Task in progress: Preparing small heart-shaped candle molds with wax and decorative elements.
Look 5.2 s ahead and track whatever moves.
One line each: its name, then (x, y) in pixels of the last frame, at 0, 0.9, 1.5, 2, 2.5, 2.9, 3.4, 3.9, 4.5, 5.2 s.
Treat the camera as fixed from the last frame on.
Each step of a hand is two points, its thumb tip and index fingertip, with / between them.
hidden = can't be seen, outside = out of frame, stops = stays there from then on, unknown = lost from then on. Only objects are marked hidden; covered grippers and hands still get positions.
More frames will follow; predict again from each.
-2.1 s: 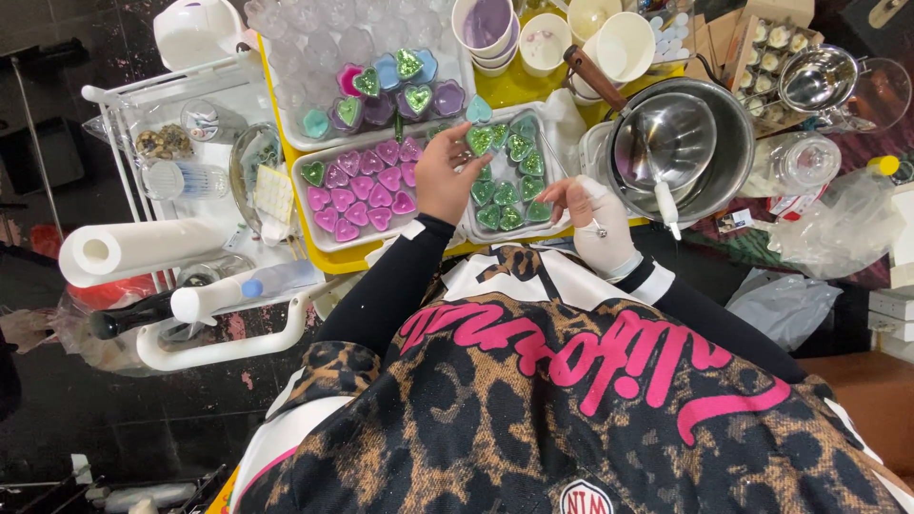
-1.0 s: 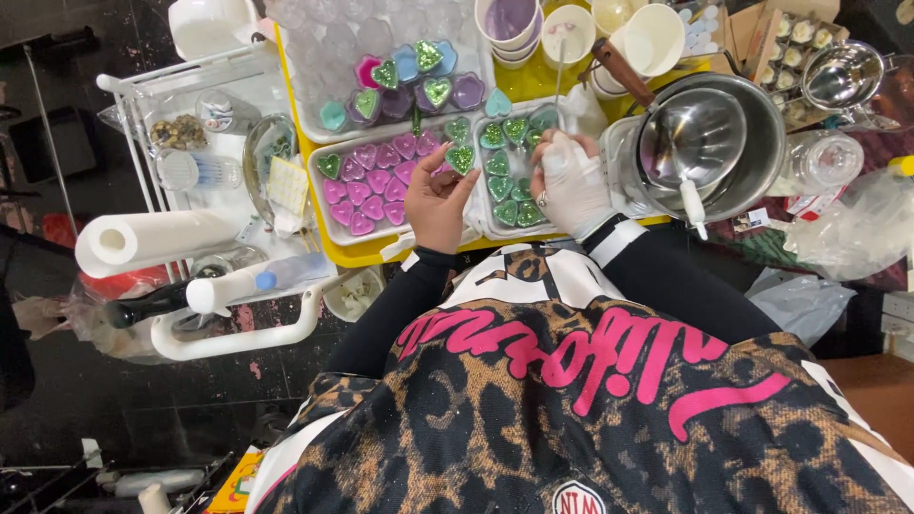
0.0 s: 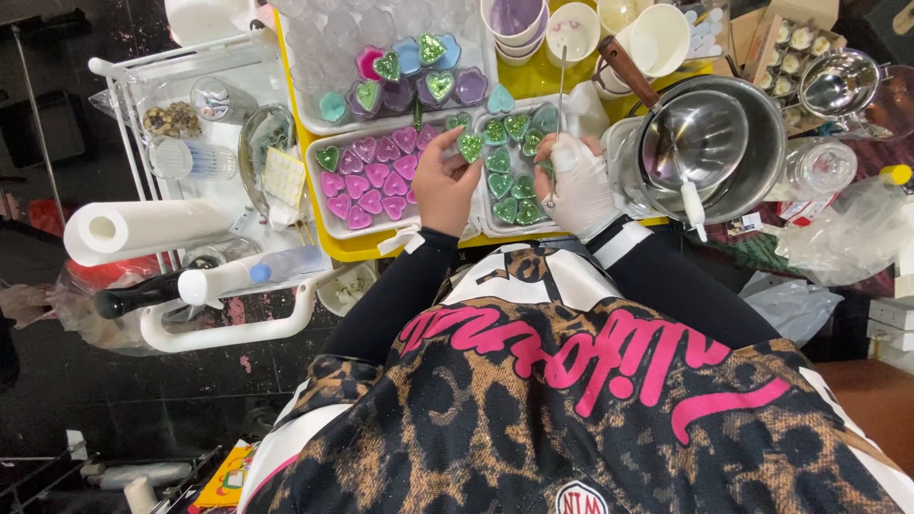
thin metal stirring rod with ball end: (558, 123) (529, 160) (519, 158) (511, 161) stops
green glitter heart-shaped candle mold: (468, 147) (480, 134) (481, 138) (478, 138) (478, 134) (480, 131) (481, 131) (484, 133) (486, 132) (494, 130)
left hand: (480, 160)/(460, 130) (478, 153)/(471, 120) (473, 153)/(478, 124) (480, 148)/(476, 123) (483, 148)/(466, 109) (485, 144)/(467, 111) (483, 145)/(468, 111) (484, 143)/(469, 111) (486, 146)/(471, 108) (484, 141)/(480, 88)
right hand: (543, 171)/(541, 158) (526, 170)/(517, 185) (516, 169)/(506, 184) (509, 174)/(501, 187) (506, 176)/(500, 184) (500, 186)/(500, 188) (508, 196)/(505, 198) (508, 193)/(508, 197) (507, 196)/(506, 196) (511, 185)/(503, 174)

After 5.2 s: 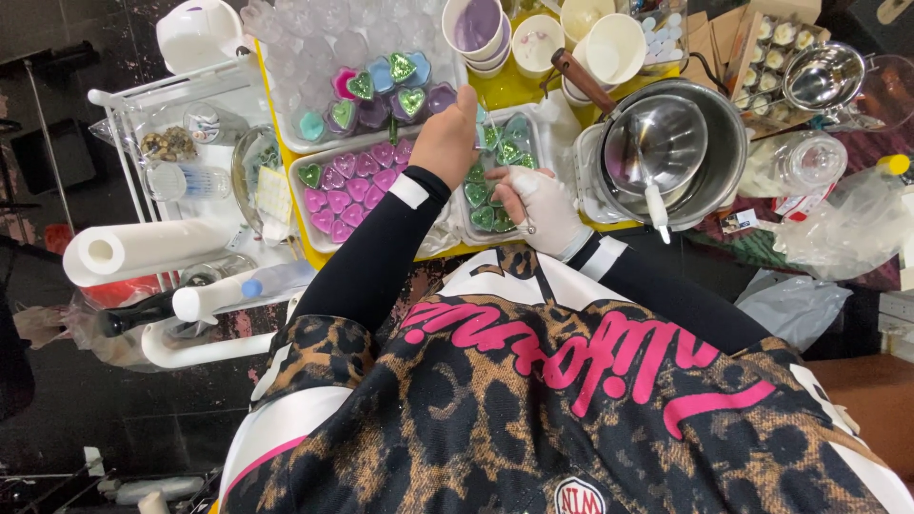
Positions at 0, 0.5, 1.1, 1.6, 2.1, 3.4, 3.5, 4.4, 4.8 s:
thin metal stirring rod with ball end: (501, 167) (524, 159) (547, 184) (549, 189) (546, 195) (580, 194) (580, 194) (574, 193) (565, 174)
green glitter heart-shaped candle mold: (481, 136) (478, 137) (474, 171) (485, 172) (492, 161) hidden hidden hidden hidden
left hand: (472, 147)/(466, 95) (478, 152)/(466, 109) (477, 192)/(473, 152) (503, 189)/(474, 166) (508, 178)/(480, 154) (542, 172)/(514, 167) (539, 174)/(512, 163) (521, 172)/(506, 156) (516, 213)/(487, 196)
right hand: (498, 188)/(491, 178) (513, 180)/(505, 177) (546, 210)/(535, 214) (565, 203)/(544, 224) (560, 211)/(536, 230) (598, 213)/(568, 224) (596, 212)/(568, 225) (588, 210)/(564, 223) (543, 200)/(542, 195)

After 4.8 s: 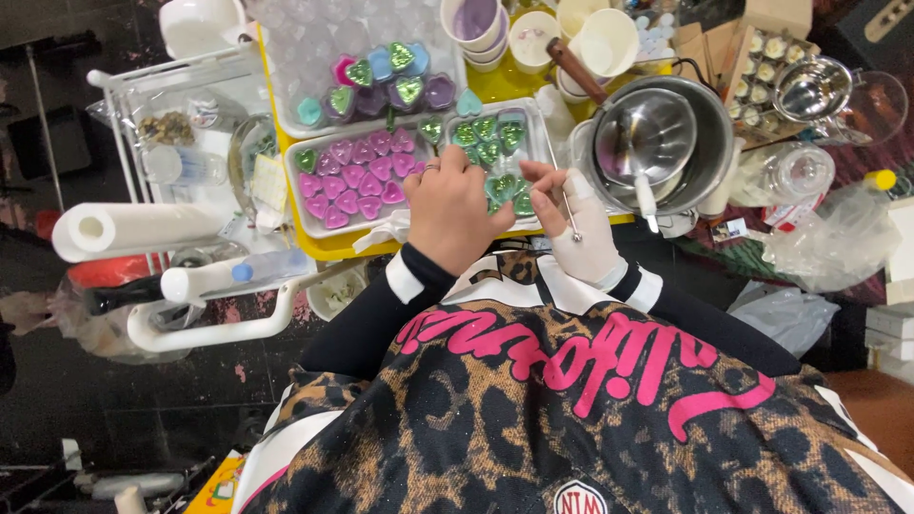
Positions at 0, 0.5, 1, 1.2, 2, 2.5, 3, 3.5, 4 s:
thin metal stirring rod with ball end: (558, 171) (536, 172) (567, 184) (555, 190) (546, 208) (545, 190) (523, 194) (567, 195) (558, 190)
green glitter heart-shaped candle mold: hidden (496, 205) (488, 201) (490, 194) (496, 178) (493, 179) (488, 176) (505, 193) (474, 188)
left hand: (509, 209)/(480, 191) (507, 232)/(489, 177) (490, 220)/(486, 173) (488, 214)/(485, 163) (492, 197)/(488, 165) (498, 195)/(479, 168) (505, 187)/(472, 164) (501, 222)/(511, 160) (458, 189)/(482, 164)
right hand: (536, 197)/(535, 192) (517, 200)/(531, 192) (587, 201)/(555, 203) (570, 230)/(546, 233) (537, 236)/(532, 246) (541, 229)/(534, 239) (517, 239)/(523, 243) (569, 229)/(552, 227) (583, 241)/(552, 237)

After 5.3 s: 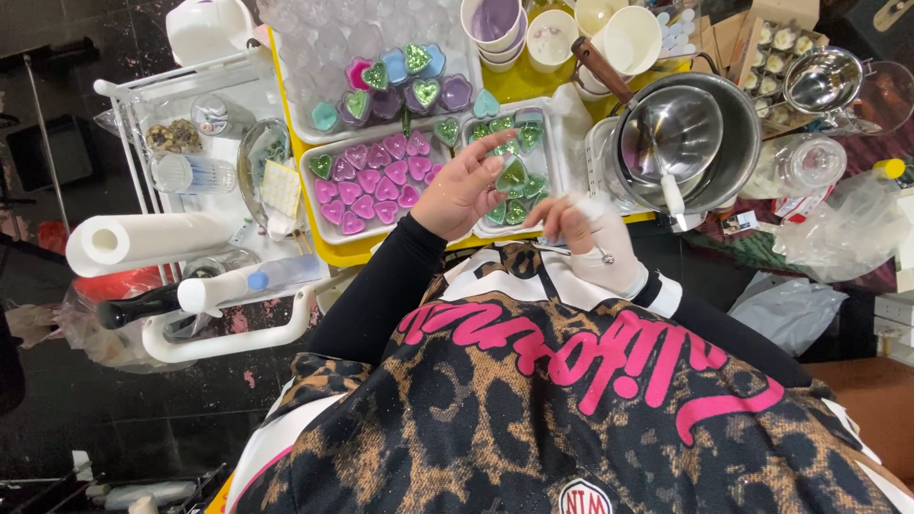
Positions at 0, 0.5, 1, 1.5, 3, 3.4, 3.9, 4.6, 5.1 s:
thin metal stirring rod with ball end: (573, 193) (569, 193) (548, 184) (552, 186) (570, 172) (569, 167) (546, 165) (524, 144) (527, 142)
green glitter heart-shaped candle mold: (511, 174) (513, 171) (513, 163) (514, 165) (513, 162) (502, 160) (492, 132) (492, 128) (486, 120)
left hand: (496, 161)/(510, 135) (494, 162)/(518, 133) (495, 159)/(522, 135) (491, 155)/(519, 136) (491, 153)/(514, 140) (476, 147)/(502, 137) (475, 125)/(481, 116) (484, 115)/(461, 105) (489, 116)/(462, 96)
right hand: (569, 215)/(551, 235) (567, 214)/(551, 228) (552, 219)/(541, 227) (555, 218)/(546, 229) (569, 186)/(552, 214) (578, 182)/(556, 202) (529, 210)/(533, 198) (507, 182)/(516, 172) (519, 181)/(527, 166)

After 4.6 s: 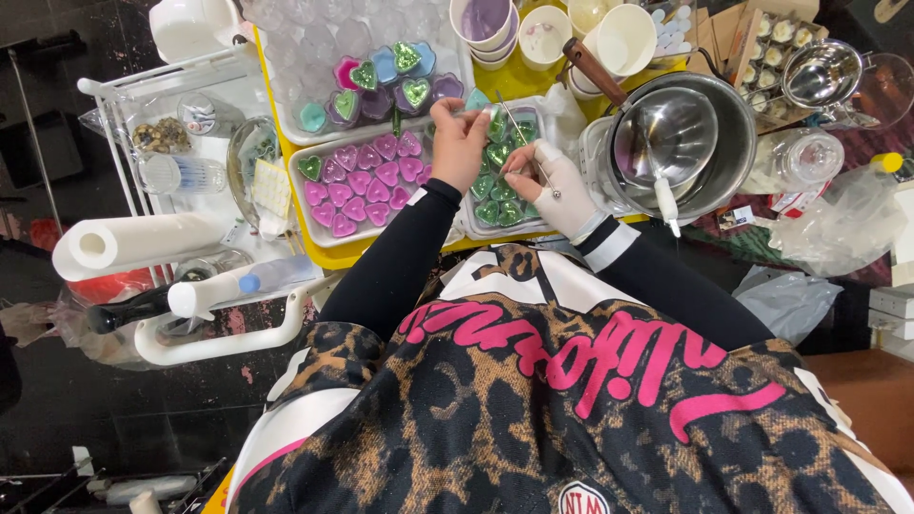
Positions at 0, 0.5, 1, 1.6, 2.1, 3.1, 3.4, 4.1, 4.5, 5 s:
thin metal stirring rod with ball end: (527, 143) (530, 141) (543, 146) (540, 145) (526, 146) (540, 136) (550, 140) (558, 157) (642, 170) (633, 171)
green glitter heart-shaped candle mold: (494, 127) (489, 119) (489, 121) (490, 118) (493, 118) (501, 179) (514, 188) (505, 194) (519, 168) hidden
left hand: (486, 114)/(462, 104) (491, 115)/(464, 95) (496, 118)/(467, 92) (499, 120)/(470, 98) (499, 117)/(470, 96) (485, 145)/(514, 182) (488, 157)/(517, 157) (518, 211)/(516, 179) (532, 185)/(527, 152) (528, 182)/(516, 128)
right hand: (509, 181)/(518, 171) (522, 181)/(529, 165) (522, 183)/(527, 166) (516, 184)/(523, 167) (511, 192)/(515, 176) (504, 212)/(524, 189) (515, 206)/(537, 187) (519, 237)/(545, 205) (578, 248)/(615, 221) (579, 247)/(608, 224)

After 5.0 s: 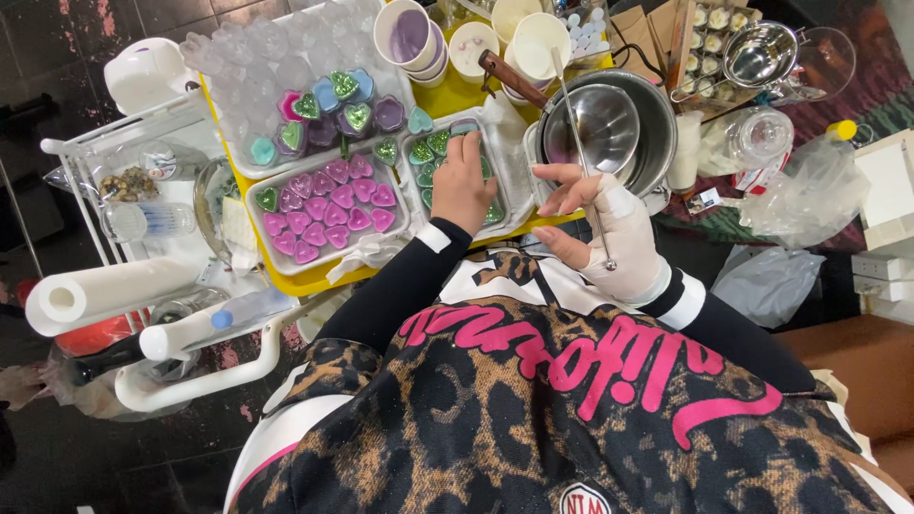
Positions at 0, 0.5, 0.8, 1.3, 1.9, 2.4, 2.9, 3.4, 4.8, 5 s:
thin metal stirring rod with ball end: (581, 157) (571, 158) (565, 162) (561, 164) (560, 165) (566, 164) (546, 168) (552, 166) (575, 173) (578, 176)
left hand: (494, 182)/(475, 132) (470, 171)/(444, 148) (467, 167)/(439, 150) (467, 164)/(435, 142) (450, 138)/(442, 127) (458, 119)/(454, 119) (414, 189)/(411, 180) (433, 193)/(431, 185) (414, 127)/(436, 124) (463, 155)/(462, 145)
right hand: (542, 236)/(566, 210) (537, 237)/(558, 212) (538, 238)/(554, 216) (537, 237)/(550, 218) (539, 237)/(551, 220) (543, 235)/(555, 216) (527, 235)/(538, 217) (531, 233)/(540, 219) (546, 238)/(558, 221) (550, 238)/(561, 223)

